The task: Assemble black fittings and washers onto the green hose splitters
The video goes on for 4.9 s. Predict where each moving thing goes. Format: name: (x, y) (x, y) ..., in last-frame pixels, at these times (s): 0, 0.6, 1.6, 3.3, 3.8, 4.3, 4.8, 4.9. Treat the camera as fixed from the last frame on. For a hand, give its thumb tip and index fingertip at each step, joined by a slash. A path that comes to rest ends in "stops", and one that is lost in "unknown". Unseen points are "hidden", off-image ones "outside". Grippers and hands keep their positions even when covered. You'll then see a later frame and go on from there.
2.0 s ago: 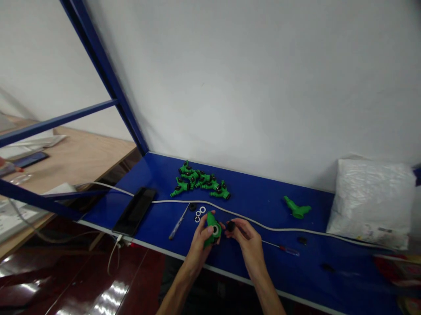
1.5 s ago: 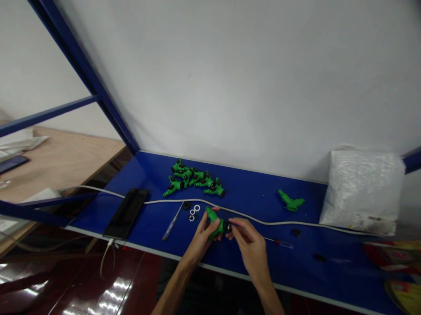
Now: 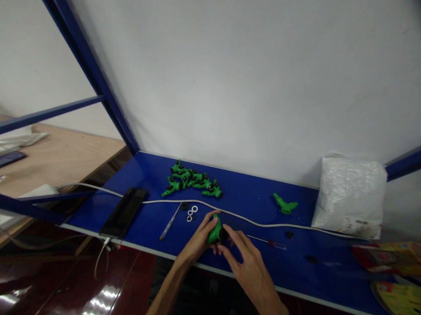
green Y-shaped hose splitter: (215, 232) (215, 234) (217, 239) (229, 227) stops
black threaded ring fitting: (224, 234) (226, 237) (228, 239) (235, 230) stops
left hand: (218, 218)/(221, 213) (219, 218)/(222, 215) (228, 227)/(232, 229) (240, 221)/(243, 226) (240, 221)/(243, 227) (239, 219)/(242, 227) (238, 220)/(239, 232) (238, 221)/(240, 231)
right hand: (224, 246)/(222, 229) (225, 245)/(218, 228) (232, 250)/(223, 234) unknown

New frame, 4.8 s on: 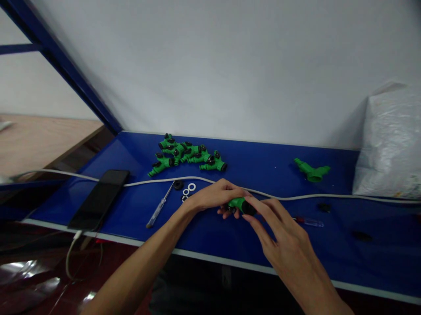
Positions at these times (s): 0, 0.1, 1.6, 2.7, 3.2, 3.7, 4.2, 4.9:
green Y-shaped hose splitter: (237, 204) (238, 204) (235, 204) (256, 185) (234, 211) (238, 210) (236, 208) (239, 205)
black threaded ring fitting: (248, 207) (249, 207) (247, 207) (276, 191) (250, 216) stops
left hand: (249, 194)/(252, 208) (249, 194)/(253, 207) (247, 194)/(242, 211) unknown
right hand: (246, 216)/(243, 199) (245, 215)/(243, 202) (244, 215)/(240, 199) (270, 189)/(273, 194) (248, 217)/(241, 207) (242, 221)/(245, 215) (243, 224)/(243, 211) (241, 220)/(249, 210)

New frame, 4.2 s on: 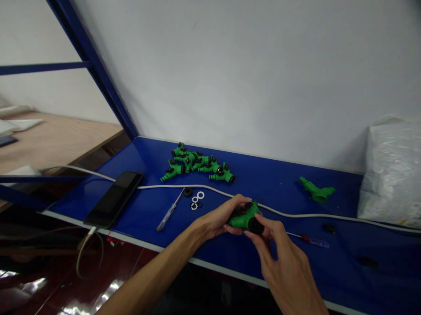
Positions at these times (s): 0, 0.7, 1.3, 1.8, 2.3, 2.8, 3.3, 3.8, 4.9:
green Y-shaped hose splitter: (245, 219) (248, 216) (197, 188) (164, 214) (176, 207) (186, 199) (248, 192) stops
black threaded ring fitting: (256, 225) (258, 227) (199, 194) (166, 221) (178, 212) (191, 199) (257, 192) (255, 193) (255, 198)
small white washer: (194, 207) (194, 207) hidden hidden hidden (201, 214) (263, 192) (255, 193) hidden
left hand: (251, 199)/(258, 218) (252, 197)/(257, 217) (189, 174)/(209, 179) (156, 198)/(177, 200) (169, 192)/(189, 194) (182, 182)/(201, 183) (250, 174)/(256, 185) (249, 176)/(259, 187) (248, 177)/(255, 180)
right hand: (254, 234)/(253, 222) (252, 230)/(259, 222) (215, 217)/(209, 214) (196, 208)/(190, 206) (200, 209)/(191, 209) (208, 209)/(205, 214) (267, 202)/(259, 194) (256, 206)/(255, 197) (257, 196)/(256, 190)

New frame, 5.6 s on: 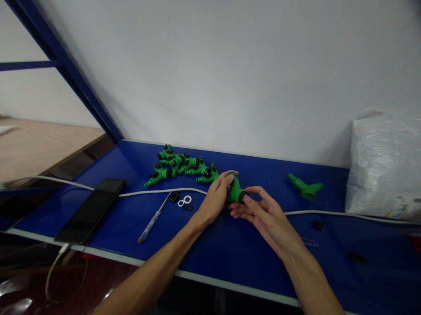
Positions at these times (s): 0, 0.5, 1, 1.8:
green Y-shaped hose splitter: (235, 191) (237, 188) (243, 183) (230, 201)
black threaded ring fitting: (243, 197) (244, 194) (252, 191) (238, 206)
left hand: (231, 176)/(239, 174) (230, 174)/(237, 171) (238, 180)/(238, 170) (243, 187)/(246, 186)
right hand: (243, 197)/(244, 194) (248, 193)/(247, 191) (251, 191)/(248, 186) (237, 207)/(236, 197)

